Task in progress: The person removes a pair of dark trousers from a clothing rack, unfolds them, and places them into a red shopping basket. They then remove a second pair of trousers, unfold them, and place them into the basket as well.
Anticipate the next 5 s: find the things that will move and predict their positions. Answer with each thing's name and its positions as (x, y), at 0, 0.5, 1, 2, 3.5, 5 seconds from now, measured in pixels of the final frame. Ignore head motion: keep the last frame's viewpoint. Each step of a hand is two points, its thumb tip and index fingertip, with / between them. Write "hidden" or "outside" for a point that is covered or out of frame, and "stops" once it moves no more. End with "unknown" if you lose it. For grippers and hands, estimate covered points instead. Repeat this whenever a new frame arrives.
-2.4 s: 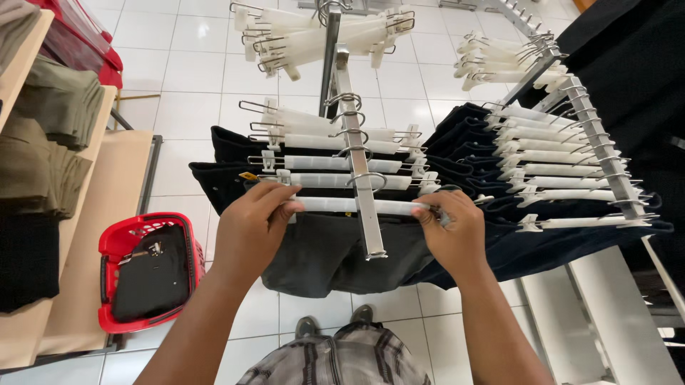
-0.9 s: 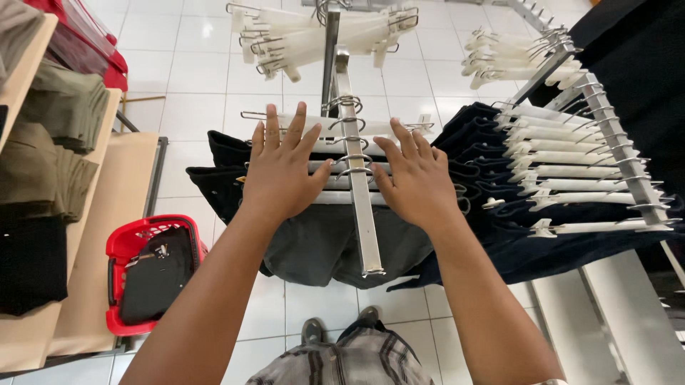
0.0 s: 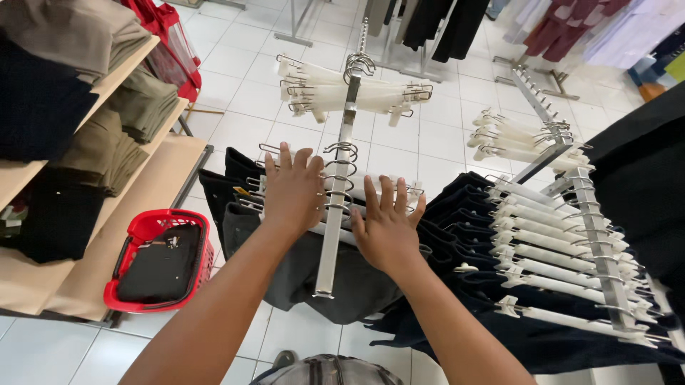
white clip hanger: hidden (339, 163) (330, 164) (333, 148) (327, 352) (312, 293)
dark grey trousers on a hanger: (321, 273) (340, 272) (352, 271) (352, 267) (318, 263) (318, 263)
black trousers with yellow tag on a hanger: (219, 195) (208, 205) (218, 207) stops
left hand: (322, 192)/(319, 172) (296, 194)/(307, 165) (297, 198)/(314, 172) (303, 188)/(307, 182) (247, 332)/(266, 302) (232, 276)/(242, 260)
right hand: (354, 211)/(366, 181) (366, 183)/(367, 166) (380, 164)/(373, 167) (370, 155)/(368, 151) outside/(385, 365) (367, 299)/(373, 299)

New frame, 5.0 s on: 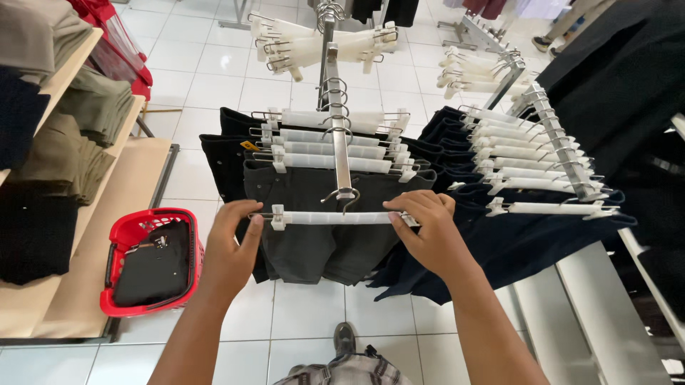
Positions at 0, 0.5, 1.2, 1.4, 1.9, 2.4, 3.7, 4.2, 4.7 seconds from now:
dark grey trousers on a hanger: (326, 209) (326, 209) (345, 209) (345, 211) (344, 212) (342, 214) (346, 207) (346, 205) (341, 202)
white clip hanger: (332, 119) (332, 119) (324, 107) (323, 108) (319, 104) stops
black trousers on a hanger: (238, 122) (238, 122) (238, 122) (238, 122) (241, 126) (252, 111) (256, 104) stops
black trousers with yellow tag on a hanger: (225, 163) (225, 163) (225, 163) (225, 163) (225, 163) (225, 163) (233, 159) (235, 142) (235, 142)
left hand: (258, 215)/(262, 204) (313, 201)/(318, 132) (296, 183)/(318, 141) (292, 183)/(315, 144) (292, 184)/(316, 144) (293, 184)/(316, 140) (311, 193)/(299, 130) (312, 186)/(296, 126) (312, 186)/(308, 140)
right hand: (384, 212)/(388, 212) (348, 175)/(344, 140) (364, 114)/(350, 115) (366, 108)/(350, 111) (351, 137)/(352, 130) (356, 130)/(354, 120) (362, 143)/(360, 143) (361, 168)/(365, 164) (357, 159)/(357, 158)

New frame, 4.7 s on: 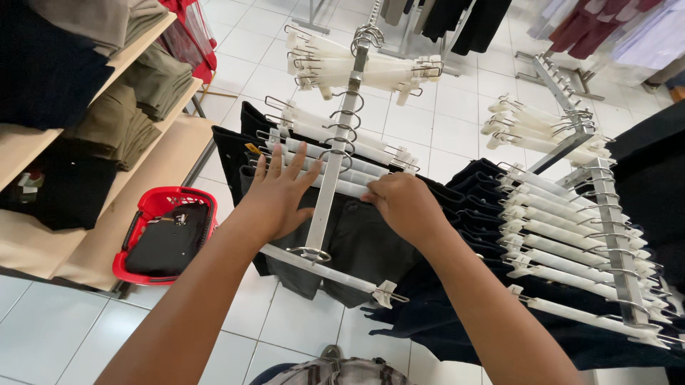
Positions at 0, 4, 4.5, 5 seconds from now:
dark grey trousers: (166, 244) (106, 213) (10, 257) (122, 276)
left hand: (312, 214)/(320, 164) (134, 271)/(136, 264) (69, 323)/(82, 312) (133, 294)/(144, 287)
right hand: (366, 195)/(369, 193) (247, 368)/(270, 352) (237, 288)/(238, 289) (230, 282)/(264, 254)

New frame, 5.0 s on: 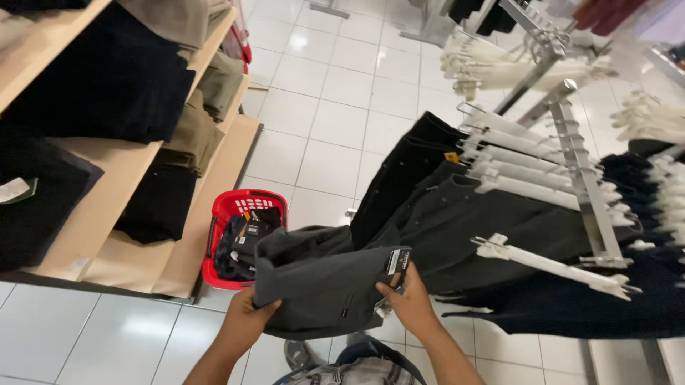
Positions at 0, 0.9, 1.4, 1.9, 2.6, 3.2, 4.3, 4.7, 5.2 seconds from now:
dark grey trousers: (324, 287) outside outside outside outside outside outside outside (537, 359)
left hand: (281, 301)/(284, 293) (534, 376)/(508, 360) (561, 378)/(545, 374) (537, 368)/(523, 365) outside/(498, 375) outside outside/(426, 378) (424, 373)/(413, 375) (458, 333)/(443, 340)
right hand: (378, 283)/(394, 253) (552, 375)/(543, 375) outside outside outside outside outside outside (637, 364)/(645, 379)

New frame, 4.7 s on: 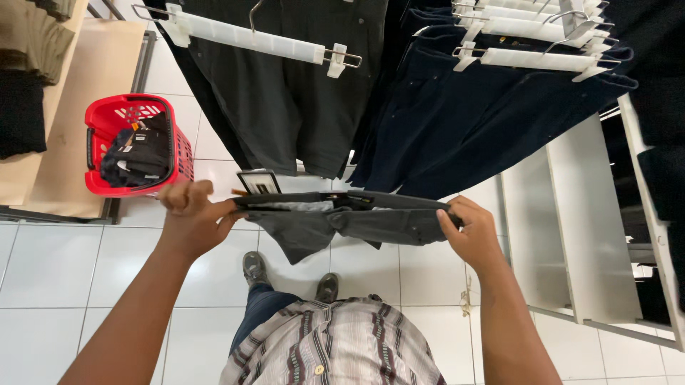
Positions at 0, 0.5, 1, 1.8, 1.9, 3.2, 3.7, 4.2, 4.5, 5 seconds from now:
white clip hanger: (252, 40) (252, 40) (252, 40) (252, 40) (252, 40) (245, 122) (241, 171) (219, 168) (216, 173) (225, 205)
dark grey trousers: (337, 221) (333, 173) (320, 201) (338, 213) (335, 210) (203, 161) (214, 178) (226, 188) (209, 191) (213, 184)
left hand: (239, 208)/(226, 210) (244, 156)/(230, 165) (213, 180)/(207, 186) (229, 181)/(233, 177) (220, 180)/(226, 174) (146, 136)/(170, 135) (200, 155)/(194, 148) (215, 172)/(210, 170) (231, 185)/(228, 181) (206, 162)/(211, 166)
right hand: (436, 211)/(448, 228) (439, 167)/(444, 178) (421, 182)/(431, 189) (456, 185)/(452, 179) (451, 183)/(447, 177) (309, 155)/(306, 144) (298, 208)/(301, 196) (291, 188)/(306, 162) (227, 195)/(235, 157) (237, 210)/(235, 194)

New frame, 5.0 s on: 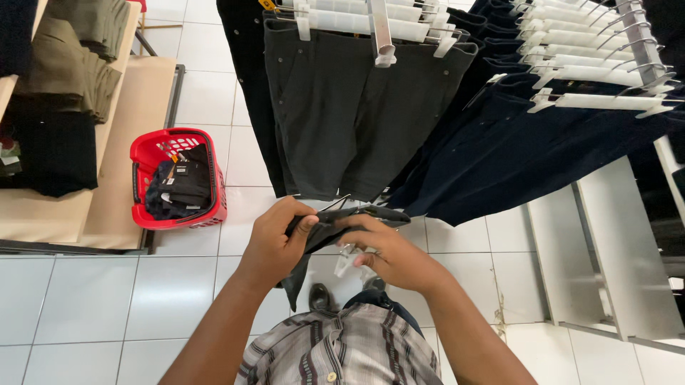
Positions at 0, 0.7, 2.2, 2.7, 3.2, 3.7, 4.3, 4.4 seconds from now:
white clip hanger: (349, 257) (345, 262) (355, 231) (355, 227) (352, 224) (307, 231) (349, 244) (365, 259)
dark grey trousers: (321, 233) (336, 237) (334, 239) (330, 247) (304, 263) (280, 252) (381, 259) (403, 267)
left hand: (318, 214)/(318, 215) (333, 245)/(327, 239) (324, 233)/(332, 231) (336, 234)/(334, 228) (294, 231)/(287, 226) (208, 215)/(208, 218) (275, 238)/(262, 210) (293, 248)/(275, 220)
right hand: (347, 259)/(337, 240) (351, 264)/(341, 244) (361, 236)/(364, 226) (352, 237)/(354, 213) (412, 226)/(401, 201) (398, 242)/(405, 246) (434, 251)/(441, 269) (437, 256)/(444, 275)

